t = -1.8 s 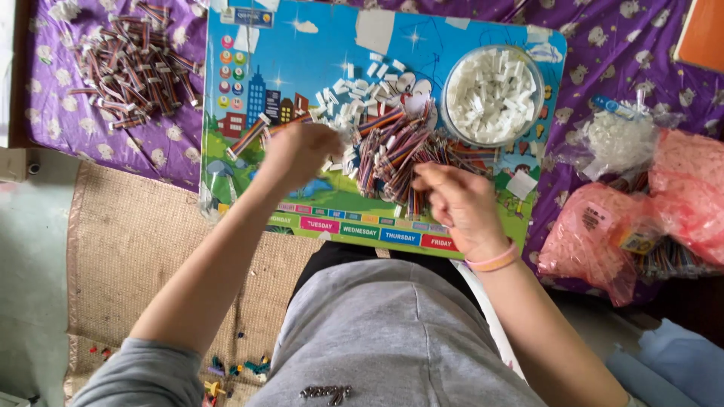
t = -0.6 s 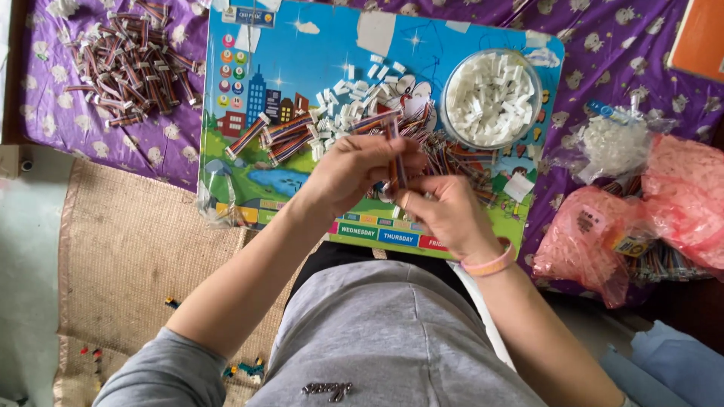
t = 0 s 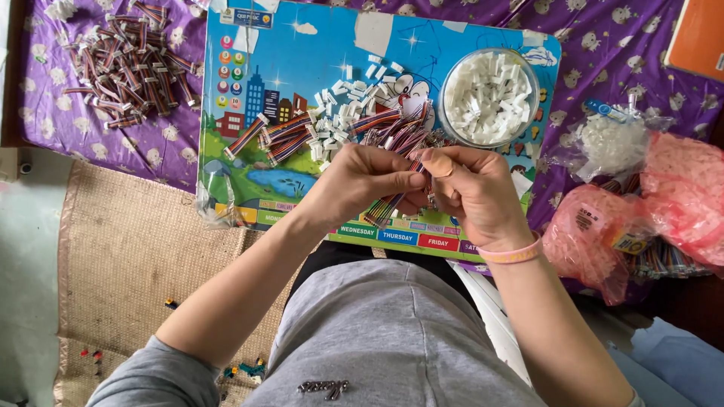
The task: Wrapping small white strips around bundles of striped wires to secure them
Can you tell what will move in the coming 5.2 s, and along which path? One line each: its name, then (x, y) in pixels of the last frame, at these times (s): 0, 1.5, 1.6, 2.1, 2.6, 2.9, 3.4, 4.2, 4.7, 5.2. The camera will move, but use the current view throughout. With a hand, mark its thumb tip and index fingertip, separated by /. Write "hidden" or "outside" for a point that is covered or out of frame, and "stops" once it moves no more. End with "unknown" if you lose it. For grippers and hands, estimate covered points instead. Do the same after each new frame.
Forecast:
striped wire bundle: (394, 197) (416, 183) (416, 184) (425, 185) (419, 184) (425, 190) (417, 194) (411, 182) (423, 179) (420, 181)
small white plastic connector: hidden hidden hidden (447, 177) (434, 183) (431, 191) (426, 193) (429, 185) (430, 181) (425, 184)
left hand: (425, 181)/(425, 187) (422, 202)/(426, 206) (421, 204)/(425, 209) (424, 203)/(427, 205) (412, 195)/(415, 202) (413, 199)/(416, 203) (412, 201)/(420, 199) (411, 165)/(411, 187) (413, 184)/(413, 201) (408, 185)/(409, 196)
right hand: (428, 156)/(421, 156) (427, 184)/(414, 179) (426, 195)/(414, 184) (429, 183)/(415, 160) (441, 191)/(427, 171) (440, 201)/(429, 179) (436, 199)/(430, 182) (430, 190)/(428, 177) (429, 187)/(430, 173) (422, 195)/(423, 179)

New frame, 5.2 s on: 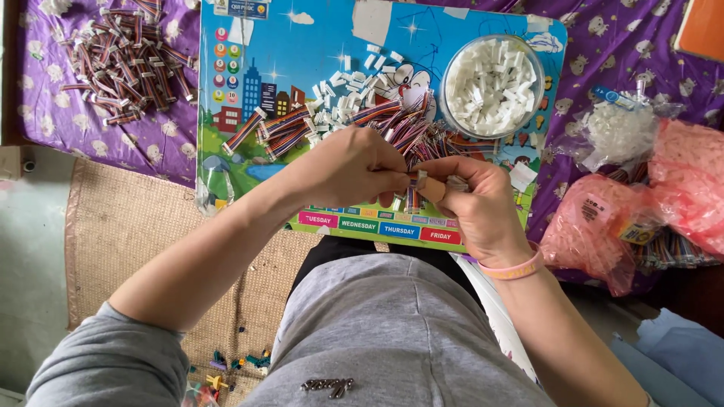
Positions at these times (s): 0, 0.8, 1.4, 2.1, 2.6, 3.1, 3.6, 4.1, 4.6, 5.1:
striped wire bundle: (412, 177) (282, 133) stops
striped wire bundle: hidden hidden (388, 117) (386, 156) (394, 201) (379, 182) (375, 199) (407, 190) stops
small white plastic connector: hidden hidden hidden hidden hidden hidden (416, 169) (420, 183) stops
left hand: (405, 179)/(406, 190) (350, 119)/(346, 108) (397, 159)/(399, 157) (394, 132)/(404, 140) (416, 191)/(422, 198) (407, 156)/(414, 162) (408, 189)/(415, 193) (404, 193)/(407, 201) (402, 196)/(405, 204) (403, 193)/(405, 197)
right hand: (420, 189)/(420, 173) (425, 147)/(413, 147) (400, 157)/(391, 150) (422, 165)/(412, 165) (424, 146)/(416, 154) (434, 138)/(416, 124) (424, 181)/(412, 165) (431, 190)/(419, 171) (432, 195)/(419, 173) (427, 189)/(416, 172)

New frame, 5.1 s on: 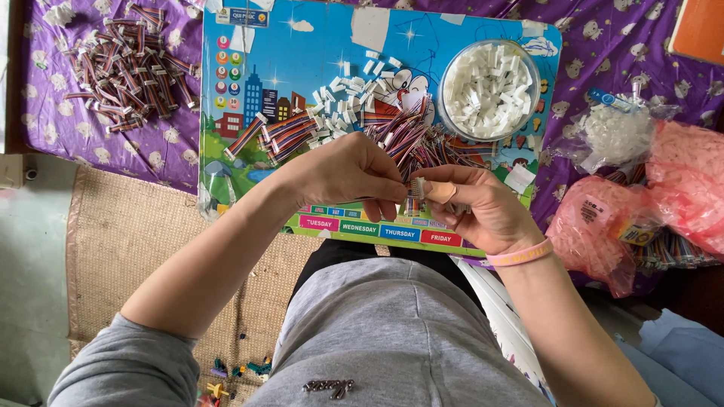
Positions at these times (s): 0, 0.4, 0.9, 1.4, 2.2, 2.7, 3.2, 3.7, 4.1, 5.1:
striped wire bundle: (407, 189) (411, 186) (408, 179) (404, 186) (405, 179) (399, 168) (367, 166) (395, 168) (390, 165) (294, 155)
small white plastic connector: (417, 188) (419, 187) (421, 176) (412, 183) (413, 180) (407, 172) (387, 162) (407, 168) (401, 163) hidden
left hand: (405, 195)/(407, 199) (405, 195)/(410, 194) (414, 189)/(416, 197) (398, 188)/(403, 197) (403, 182)/(405, 203) (400, 172)/(391, 189) (380, 167)/(382, 180) (395, 175)/(389, 183) (395, 173)/(388, 187) (410, 168)/(408, 170)
right hand: (428, 191)/(417, 174) (421, 189)/(418, 177) (419, 184)/(421, 169) (409, 186)/(406, 176) (411, 185)/(411, 171) (407, 179)/(406, 165) (408, 169)/(403, 175) (411, 172)/(407, 173) (406, 172)/(401, 172) (413, 164)/(402, 167)

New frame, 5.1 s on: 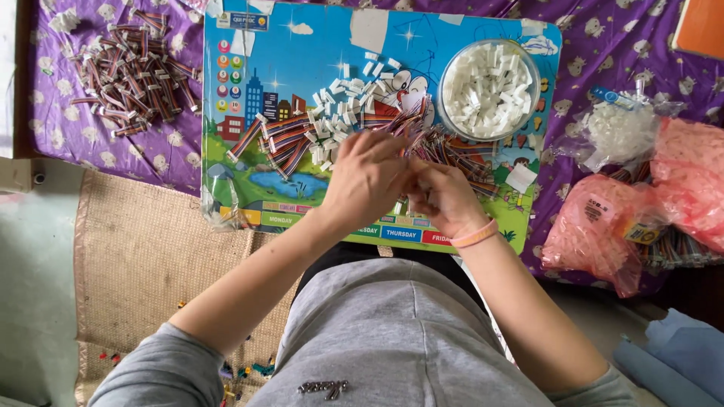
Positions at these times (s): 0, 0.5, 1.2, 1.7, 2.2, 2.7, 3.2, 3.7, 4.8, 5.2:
striped wire bundle: (407, 144) (401, 156) (392, 199) (387, 202) (397, 188) (407, 184) (371, 207) (370, 205) (407, 192) (405, 191)
small white plastic connector: hidden hidden hidden hidden (414, 179) (422, 185) (423, 196) (416, 198) stops
left hand: (409, 169)/(408, 172) (412, 153)/(420, 160) (423, 174)/(425, 187) (417, 193)/(421, 203) (409, 188)/(413, 201) (414, 195)/(419, 204) (407, 205)/(405, 216) (406, 203)/(408, 208) (406, 192)/(407, 206) (401, 189)/(405, 195)
right hand: (413, 166)/(402, 169) (406, 196)/(406, 192) (430, 154)/(425, 159) (427, 171)/(417, 162) (422, 190)/(410, 180) (424, 194)/(411, 174) (433, 203)/(421, 187) (423, 201)/(417, 189) (416, 200)/(414, 185) (413, 198)/(412, 186)

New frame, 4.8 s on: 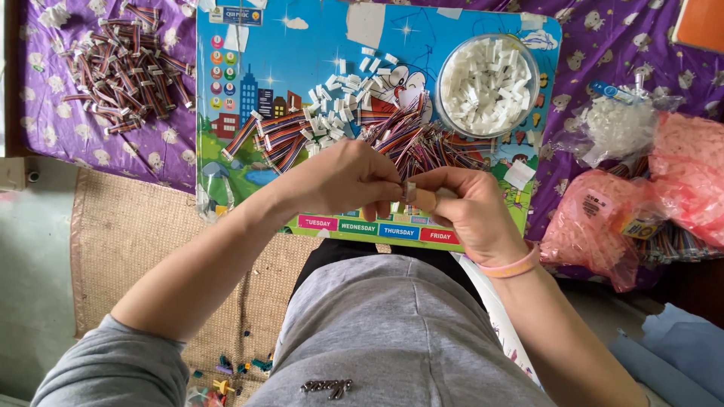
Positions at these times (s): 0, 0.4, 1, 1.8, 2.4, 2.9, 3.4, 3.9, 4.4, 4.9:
striped wire bundle: (400, 193) (398, 192) (287, 126) (284, 136) stops
striped wire bundle: hidden hidden hidden (387, 136) (384, 158) (390, 206) (386, 205) (377, 198) (372, 197) (377, 206)
small white plastic connector: hidden hidden hidden hidden hidden hidden hidden hidden (411, 168) (409, 189)
left hand: (399, 191)/(401, 206) (395, 188)/(399, 194) (303, 136)/(303, 141) (395, 142)/(383, 120) (390, 135)/(395, 155) (419, 198)/(417, 215) (416, 195)/(419, 212) (410, 177)/(410, 187) (396, 188)/(406, 191) (400, 203)/(407, 208)
right hand: (410, 198)/(409, 183) (408, 197)/(407, 184) (435, 157)/(423, 161) (392, 155)/(381, 160) (385, 196)/(383, 196) (416, 157)/(406, 157) (416, 159)/(413, 170) (412, 151)/(409, 157) (419, 177)/(403, 165) (417, 190)/(403, 178)

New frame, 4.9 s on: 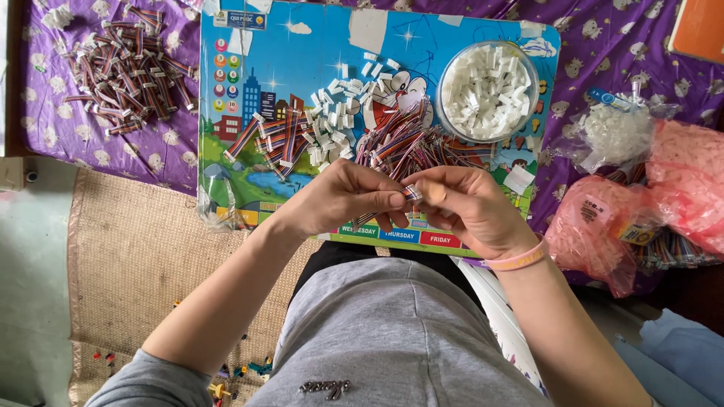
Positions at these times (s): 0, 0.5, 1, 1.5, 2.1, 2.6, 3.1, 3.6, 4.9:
striped wire bundle: (382, 207) (369, 213) (365, 210) (365, 210) (362, 210) (401, 198) (400, 194) (395, 194) (408, 186)
left hand: (405, 204)/(412, 209) (398, 216)/(404, 214) (399, 213)/(406, 208) (398, 214)/(405, 208) (399, 213)/(405, 209) (400, 202)/(402, 208) (395, 192)/(400, 203) (393, 192)/(392, 208) (402, 198)/(398, 199)
right hand: (421, 192)/(407, 180) (429, 202)/(417, 188) (429, 202)/(416, 186) (428, 202)/(414, 187) (423, 206)/(412, 193) (413, 200)/(413, 187) (409, 200)/(408, 186) (398, 196)/(401, 183) (436, 194)/(421, 182)

